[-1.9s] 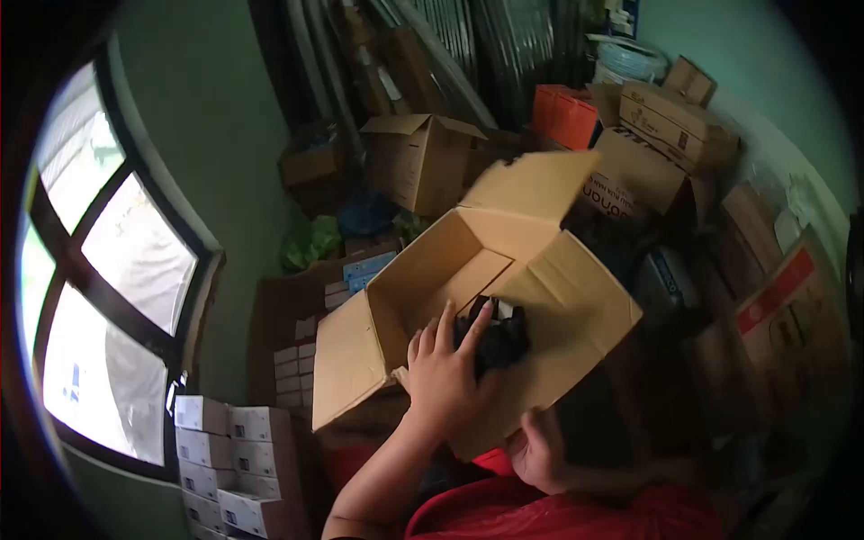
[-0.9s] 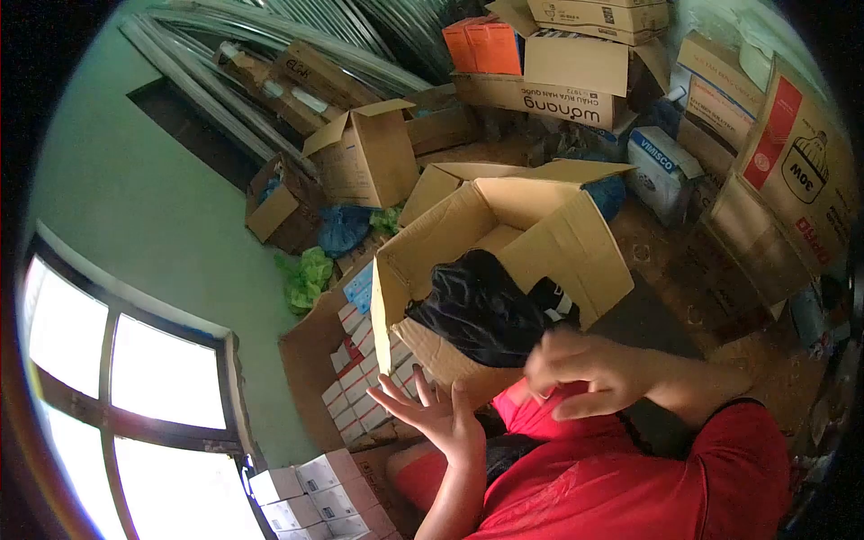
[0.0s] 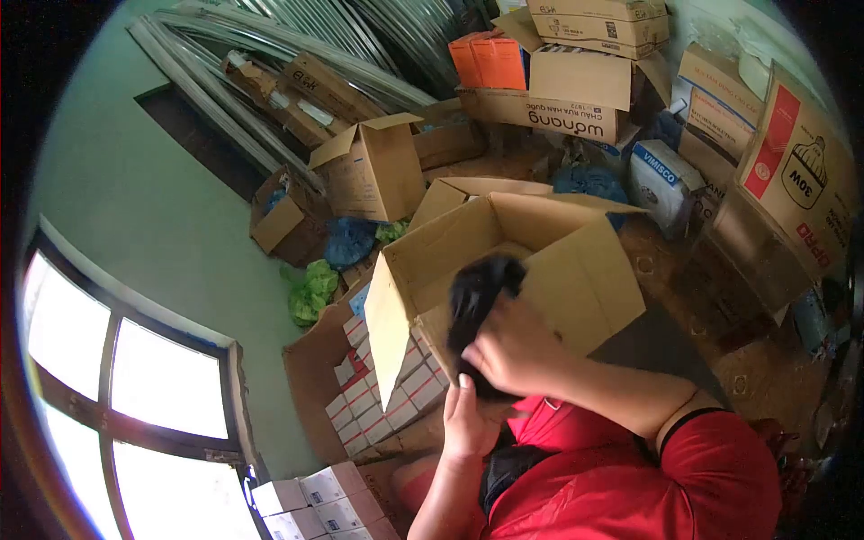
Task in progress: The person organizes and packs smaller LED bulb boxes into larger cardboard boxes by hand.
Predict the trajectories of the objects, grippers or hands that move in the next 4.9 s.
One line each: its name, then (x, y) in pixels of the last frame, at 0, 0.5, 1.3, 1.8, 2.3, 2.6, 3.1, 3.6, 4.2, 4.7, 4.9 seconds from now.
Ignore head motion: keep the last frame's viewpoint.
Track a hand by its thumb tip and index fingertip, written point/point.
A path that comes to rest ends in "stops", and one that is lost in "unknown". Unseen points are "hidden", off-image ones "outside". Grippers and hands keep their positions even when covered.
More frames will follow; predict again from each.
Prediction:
open brown ELink cardboard box: (499, 277) (498, 276) (473, 264) (483, 274) (470, 277) (455, 279) (448, 280) (447, 285) (441, 297) (441, 308) (435, 310)
black cloth with white stripe: (479, 304) (437, 348) (432, 331) (507, 333) (528, 307) (544, 270) (555, 277) (558, 286) (539, 259) (511, 240) (485, 294)
left hand: (464, 379)/(487, 360) (433, 377)/(467, 353) (409, 374)/(434, 351) (442, 373)/(443, 352) (442, 382)/(434, 364) (448, 383)/(432, 358) outside/(395, 481) outside (407, 418)/(423, 432) (447, 396)/(439, 387) (455, 395)/(457, 391)
right hand: (475, 355)/(482, 337) (455, 397)/(439, 374) (462, 387)/(435, 343) (514, 390)/(511, 351) (508, 371)/(494, 319) (507, 325)/(499, 268) (494, 250)/(516, 254) (506, 246)/(523, 252) (476, 255)/(482, 254) (504, 140)/(492, 142) (508, 145)/(487, 163)

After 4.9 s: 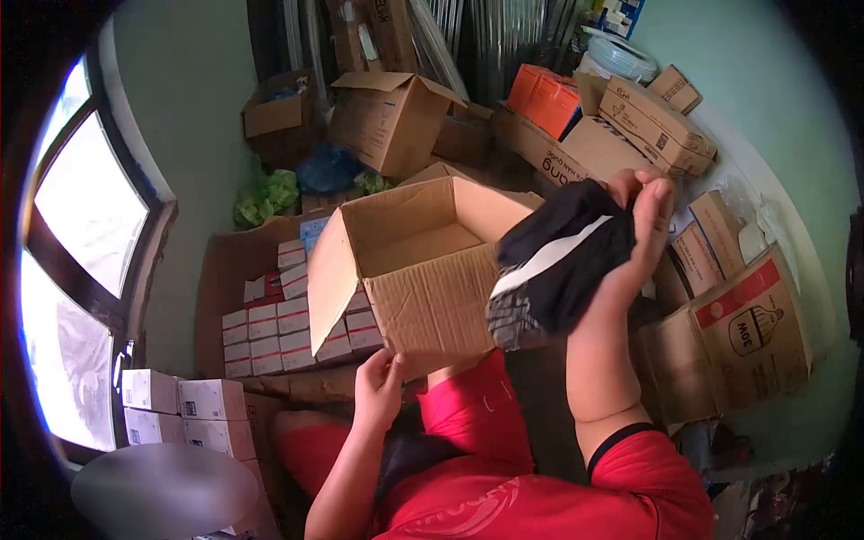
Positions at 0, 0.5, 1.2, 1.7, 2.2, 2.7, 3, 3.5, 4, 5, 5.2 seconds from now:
open brown ELink cardboard box: (421, 267) (423, 271) (426, 262) (430, 264) (429, 271) (445, 272) (432, 279) (422, 272) (415, 276) (455, 244) (443, 265)
black cloth with white stripe: (560, 263) (382, 349) (416, 303) (419, 304) (497, 296) (531, 304) (519, 295) (458, 324) (436, 323) hidden hidden
left hand: (402, 356)/(402, 354) (408, 370)/(398, 337) (412, 359)/(422, 341) (410, 344)/(419, 327) (390, 344)/(403, 333) (404, 351)/(414, 340) (421, 361)/(429, 348) (433, 349)/(450, 342) (451, 390)/(453, 360) (310, 290)/(316, 277) (355, 352)/(351, 334)
right hand: (652, 180)/(624, 178) (394, 422)/(362, 358) (398, 343)/(391, 293) (417, 346)/(407, 309) (499, 297)/(493, 265) (526, 312)/(528, 276) (517, 303)/(510, 274) (468, 353)/(437, 322) (469, 353)/(446, 352) (615, 186)/(602, 190) (622, 187)/(607, 190)

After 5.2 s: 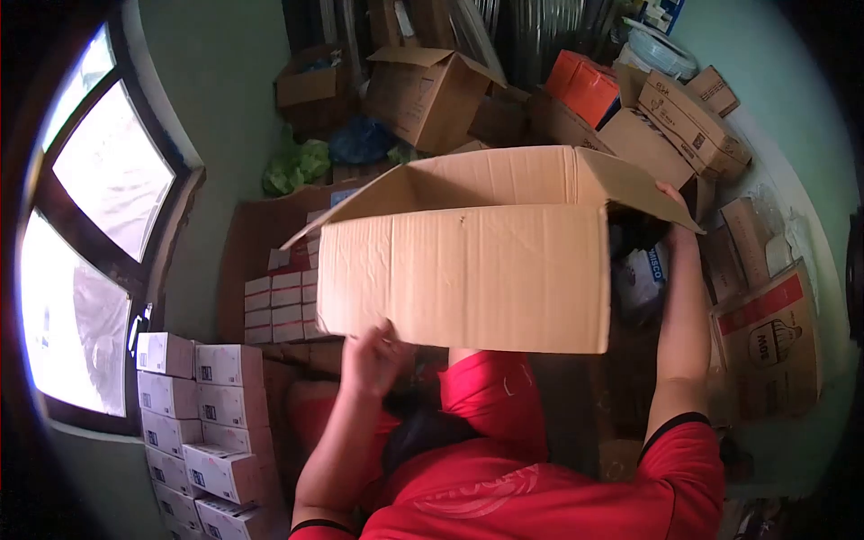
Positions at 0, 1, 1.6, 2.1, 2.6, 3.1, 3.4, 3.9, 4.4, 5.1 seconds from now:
open brown ELink cardboard box: (479, 243) (483, 266) (473, 263) (482, 259) (482, 256) (472, 256) (474, 250) (489, 250) (464, 258) (491, 251)
black cloth with white stripe: hidden (498, 280) (507, 246) (429, 277) (456, 260) (535, 261) (574, 267) (434, 268) (575, 244) (490, 282)
left hand: (383, 325)/(381, 307) (433, 348)/(442, 331) (408, 330)/(406, 306) (408, 338)/(406, 309) (420, 343)/(414, 308) (406, 322)/(401, 292) (408, 319)/(401, 290) (404, 338)/(400, 302) (408, 335)/(405, 306) (414, 346)/(410, 311)
right hand: (660, 183)/(645, 183) (478, 325)/(478, 272) (461, 269)/(467, 228) (415, 302)/(405, 266) (434, 290)/(422, 267) (514, 298)/(515, 272) (549, 277)/(558, 257) (406, 295)/(395, 256) (575, 238)/(589, 221) (462, 299)/(470, 256)

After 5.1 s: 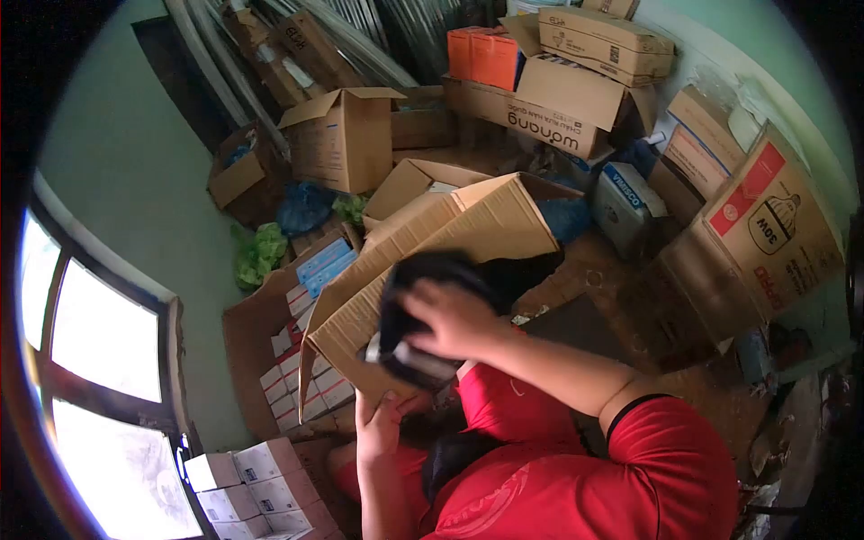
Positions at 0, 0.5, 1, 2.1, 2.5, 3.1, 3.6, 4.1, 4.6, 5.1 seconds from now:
open brown ELink cardboard box: (429, 277) (433, 285) (414, 294) (397, 305) (412, 285) (406, 290) (412, 282) (394, 282) (395, 287) (375, 296)
black cloth with white stripe: (435, 310) (600, 280) (568, 228) (503, 226) (362, 309) (509, 296) (587, 261) (554, 177) (320, 314) (454, 190)
left hand: (393, 394)/(380, 364) (393, 388)/(382, 362) (394, 392)/(388, 364) (394, 389)/(386, 364) (432, 397)/(407, 372) (383, 403)/(376, 381) (367, 364)/(358, 330) (351, 311)/(353, 287) (364, 349)/(342, 324) (317, 335)/(291, 307)
right hand: (415, 337)/(405, 295) (601, 247)/(601, 255) (565, 214)/(567, 189) (502, 226)/(506, 204) (378, 331)/(366, 309) (517, 290)/(516, 279) (599, 241)/(584, 233) (563, 164)/(538, 141) (357, 303)/(335, 295) (441, 173)/(448, 151)

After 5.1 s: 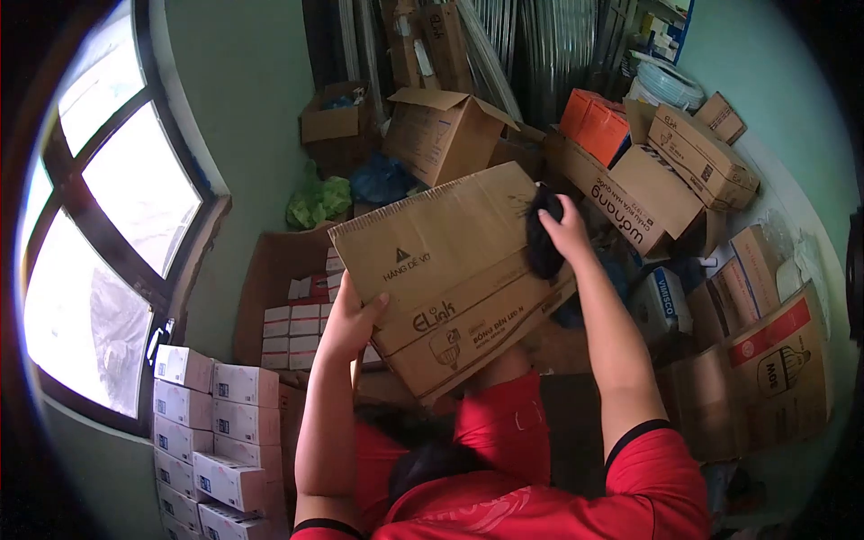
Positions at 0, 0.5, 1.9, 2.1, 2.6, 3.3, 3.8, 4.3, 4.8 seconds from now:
open brown ELink cardboard box: (452, 286) (490, 278) (511, 271) (501, 277) (491, 278) (490, 270) (494, 272) (506, 261) (498, 257)
black cloth with white stripe: (544, 232) (598, 242) (445, 241) (530, 225) (528, 222) (401, 299) (553, 265) (431, 325) (600, 268)
left hand: (384, 295)/(370, 260) (411, 278)/(391, 240) (430, 289)/(405, 229) (436, 288)/(413, 229) (430, 288)/(404, 230) (403, 313)/(391, 263) (422, 302)/(395, 241) (417, 275)/(402, 240) (437, 281)/(423, 242)
right hand: (541, 212)/(553, 197) (604, 225)/(614, 211) (443, 237)/(434, 200) (528, 217)/(529, 196) (528, 202)/(530, 185) (412, 310)/(390, 287) (560, 278)/(565, 252) (430, 364)/(430, 323) (591, 279)/(606, 263)

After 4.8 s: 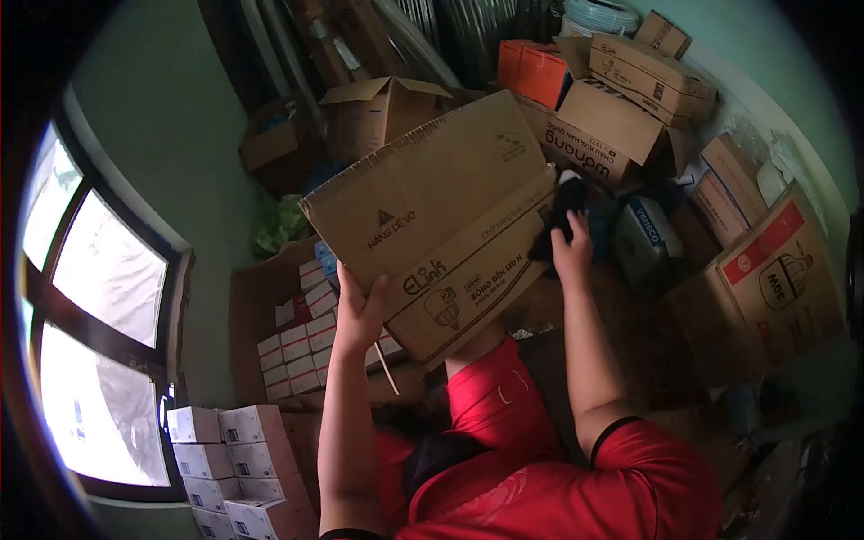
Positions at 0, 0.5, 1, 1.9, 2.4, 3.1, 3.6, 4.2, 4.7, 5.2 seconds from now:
open brown ELink cardboard box: (439, 236) (454, 225) (439, 236) (457, 262) (432, 271) (446, 278) (444, 271) (479, 265) (481, 264) (483, 251)
black cloth with white stripe: (560, 216) (413, 327) (551, 204) (534, 297) (564, 281) (625, 247) (537, 237) (448, 271) (589, 260) (449, 300)
left hand: (382, 279)/(358, 243) (379, 277)/(353, 242) (385, 278)/(359, 245) (356, 288)/(373, 287) (536, 324)/(534, 264) (381, 341)/(359, 327) (422, 331)/(405, 327) (459, 340)/(461, 334) (452, 343)/(455, 330) (447, 342)/(456, 333)
right hand: (554, 229)/(566, 209) (436, 359)/(425, 321) (541, 208)/(555, 185) (527, 305)/(530, 287) (549, 264)/(514, 256) (620, 266)/(627, 230) (500, 277)/(522, 252) (463, 301)/(447, 270) (590, 272)/(598, 248) (471, 318)/(467, 304)

